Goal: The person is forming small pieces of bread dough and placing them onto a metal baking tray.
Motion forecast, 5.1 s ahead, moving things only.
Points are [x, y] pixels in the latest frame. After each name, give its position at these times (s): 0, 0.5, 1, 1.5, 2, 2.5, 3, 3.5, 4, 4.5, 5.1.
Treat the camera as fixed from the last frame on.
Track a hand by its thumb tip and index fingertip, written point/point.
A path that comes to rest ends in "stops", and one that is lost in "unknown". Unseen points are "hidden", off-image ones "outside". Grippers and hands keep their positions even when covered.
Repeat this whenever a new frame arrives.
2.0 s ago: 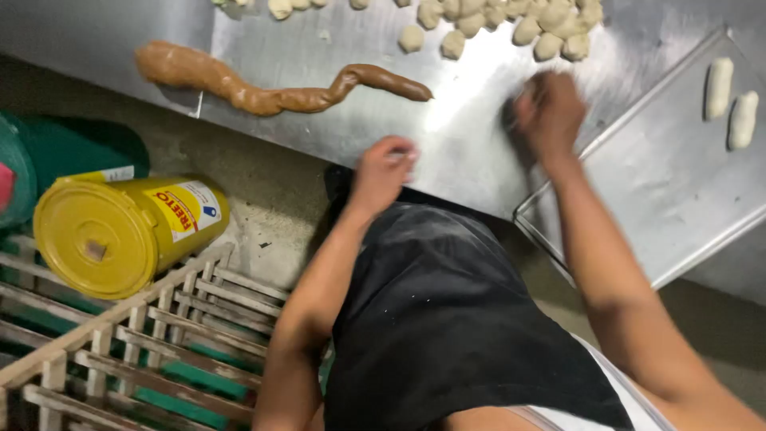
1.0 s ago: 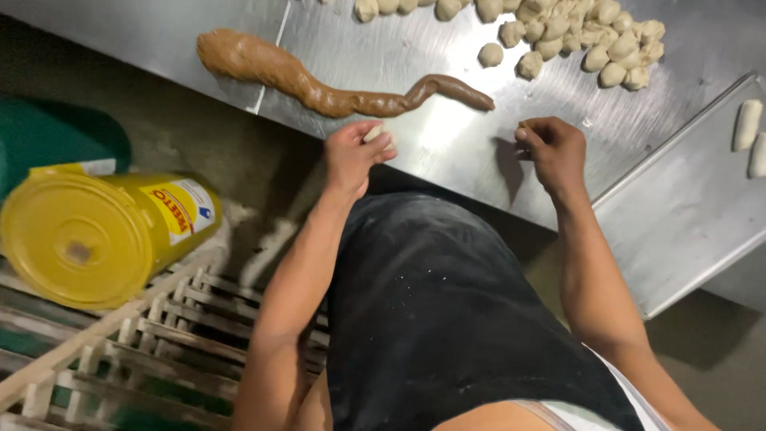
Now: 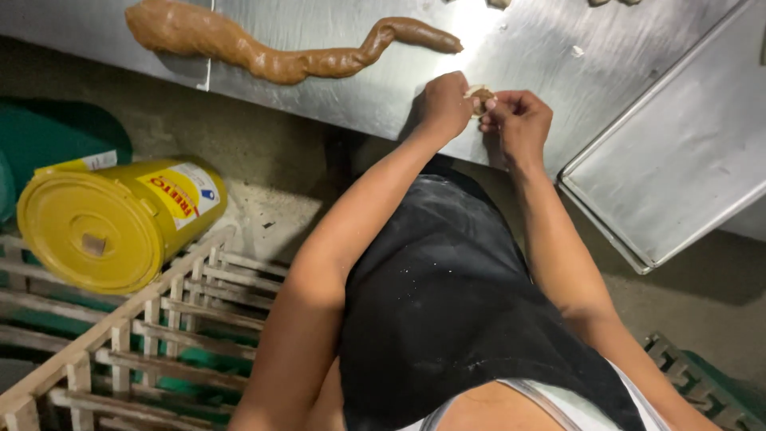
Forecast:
small white dough piece: [479, 101] [483, 94] [476, 94] [473, 102] [474, 105] [477, 121] [478, 111] [485, 126] [498, 108] [480, 131] [707, 147]
left hand: [480, 98]/[463, 94] [480, 102]/[469, 98] [475, 102]/[460, 97] [404, 125]/[401, 113] [474, 90]/[478, 76] [470, 109]/[473, 99] [465, 112]/[474, 89] [480, 130]/[482, 116] [370, 153]/[358, 144] [339, 153]/[329, 149] [414, 138]/[404, 135]
right hand: [492, 100]/[493, 100] [488, 98]/[496, 100] [493, 94]/[495, 88] [460, 49]/[498, 2] [489, 92]/[490, 71] [481, 118]/[489, 103] [479, 111]/[488, 98] [490, 133]/[487, 117] [475, 97]/[538, 62] [486, 148]/[488, 127] [717, 149]/[718, 139]

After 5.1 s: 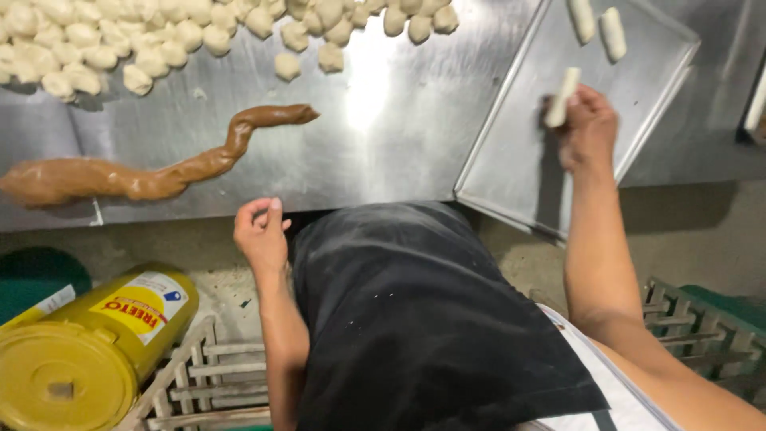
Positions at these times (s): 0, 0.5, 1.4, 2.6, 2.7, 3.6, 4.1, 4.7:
long brown filling rope: [162, 183] [162, 183] [162, 183] [91, 231] [55, 227] stops
small white dough piece: [563, 97] [653, 20] hidden hidden hidden hidden hidden hidden
small white dough piece: hidden hidden [266, 189] [239, 169] [231, 170] [304, 153] [288, 160] hidden
left hand: [276, 202]/[268, 202] [286, 190]/[279, 192] [262, 185]/[264, 171] [234, 178]/[238, 160] [227, 180]/[230, 160] [309, 151]/[288, 153] [285, 181]/[290, 166] [253, 200]/[245, 194]
right hand: [571, 97]/[571, 85] [653, 34]/[682, 21] [283, 145]/[285, 135] [276, 143]/[279, 132] [290, 143]/[293, 137] [313, 159]/[305, 142] [294, 128]/[300, 116] [277, 130]/[271, 83]

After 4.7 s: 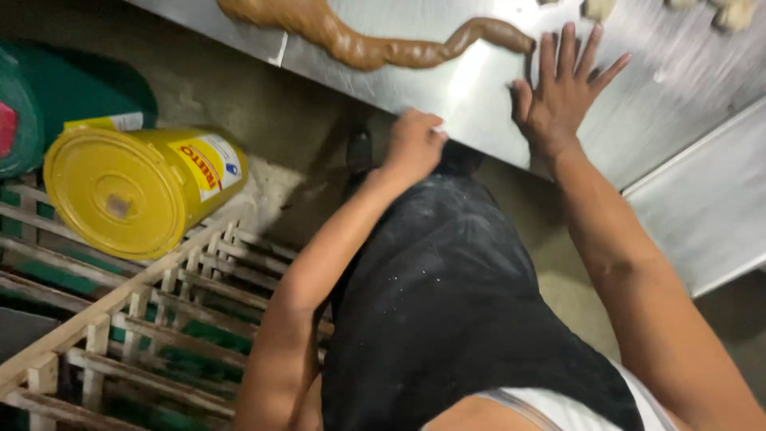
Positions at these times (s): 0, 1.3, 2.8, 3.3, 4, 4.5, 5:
long brown filling rope: [365, 53] [365, 53] [365, 53] [365, 53] [365, 53] [365, 53] [347, 114]
small white dough piece: hidden [508, 114] [511, 136] [627, 158] [738, 158] stops
metal baking tray: [709, 204] [709, 204] [709, 204] [709, 204] [726, 206] [666, 196] [625, 238]
left hand: [443, 135]/[440, 125] [499, 111]/[505, 90] [350, 147]/[339, 143] [402, 144]/[394, 139] [595, 206]/[586, 192] [579, 192]/[582, 166] [307, 123]/[293, 53]
right hand: [515, 80]/[547, 31] [507, 114]/[519, 102] [511, 141]/[526, 120] [631, 160]/[638, 148] [761, 240]/outside [660, 238]/[710, 243] [418, 140]/[425, 82]

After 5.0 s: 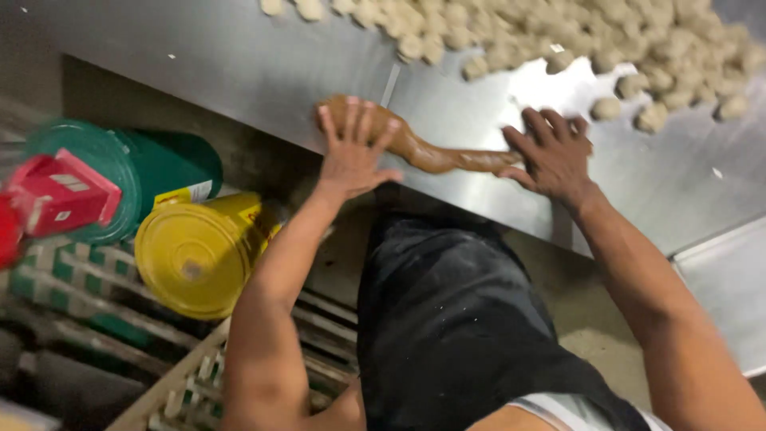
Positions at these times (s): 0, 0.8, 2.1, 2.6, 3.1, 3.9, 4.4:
long brown filling rope: [431, 158] [359, 104] [407, 131] [394, 133] [410, 137] [415, 122] [380, 121]
small white dough piece: hidden hidden hidden hidden hidden [405, 177] [403, 138]
left hand: [397, 167]/[389, 113] [308, 96]/[284, 47] [494, 166]/[494, 127] [502, 147]/[501, 106] [487, 173]/[485, 154] [411, 179]/[398, 164] [403, 137]/[400, 128]
right hand: [496, 177]/[502, 127] [570, 198]/[584, 197] [587, 154]/[614, 141] [507, 149]/[526, 115] [565, 191]/[560, 174] [570, 133]/[580, 121] [566, 143]/[571, 139]

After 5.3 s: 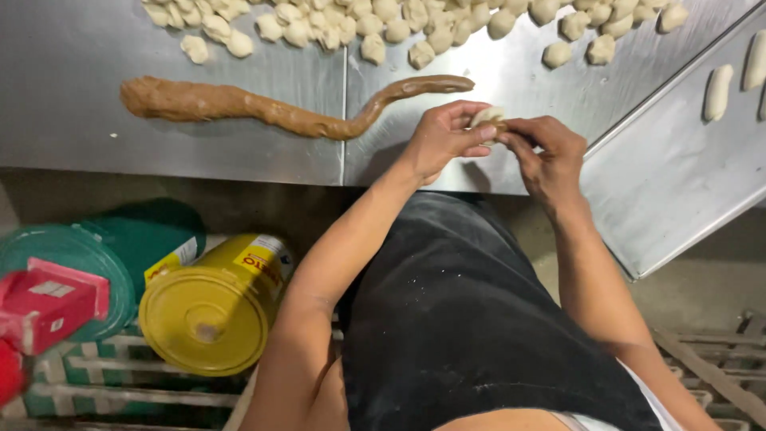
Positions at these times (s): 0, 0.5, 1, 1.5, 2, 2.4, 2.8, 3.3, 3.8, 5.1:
long brown filling rope: [299, 121] [324, 120] [362, 107] stops
small white dough piece: [488, 122] [412, 118] [543, 121] [557, 123] [557, 139] [548, 137] [537, 135] [546, 130] [537, 123] [541, 113]
left hand: [489, 130]/[493, 111] [413, 128]/[408, 103] [537, 125]/[538, 108] [543, 138]/[554, 121] [502, 144]/[507, 128] [480, 153]/[479, 146] [538, 126]/[534, 120] [542, 128]/[544, 111] [528, 126]/[538, 104] [401, 166]/[392, 153]
right hand: [502, 138]/[507, 125] [485, 94]/[480, 82] [554, 121]/[561, 114] [563, 128]/[567, 124] [547, 79]/[581, 39] [522, 102]/[544, 61] [545, 126]/[546, 114] [540, 127]/[555, 112] [543, 131]/[549, 111] [519, 125]/[557, 82]

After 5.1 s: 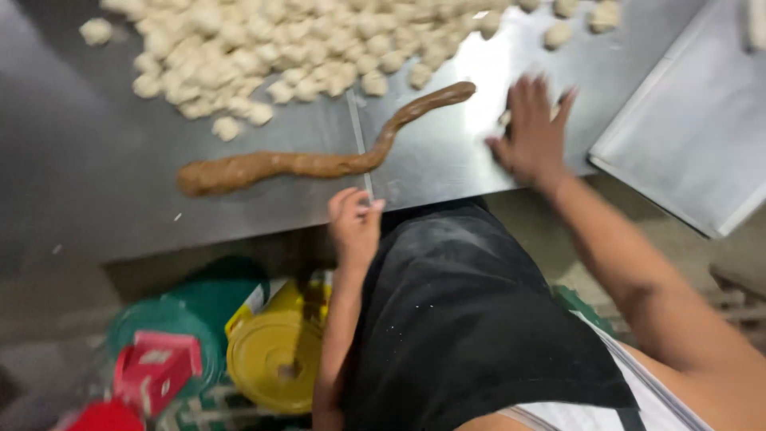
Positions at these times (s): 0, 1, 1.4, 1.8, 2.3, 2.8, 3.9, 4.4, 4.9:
long brown filling rope: [329, 165] [329, 165] [329, 165] [329, 165] [312, 158] stops
small white dough piece: [505, 119] outside outside hidden hidden hidden hidden hidden hidden
small white dough piece: hidden hidden [392, 78] [389, 69] [351, 229] [350, 185] [494, 125] [481, 110] [468, 93]
left hand: [380, 203]/[369, 194] [456, 164]/[445, 157] [386, 111]/[374, 110] [396, 75]/[379, 76] [354, 231]/[345, 220] [347, 183]/[344, 176] [484, 132]/[488, 120] [451, 150]/[448, 134] [452, 144]/[452, 144]
right hand: [486, 136]/[515, 85] outside outside [609, 96]/[617, 83] [441, 101]/[441, 91] [461, 124]/[457, 100] [506, 126]/[510, 120] [470, 93]/[485, 43] [449, 113]/[461, 63]

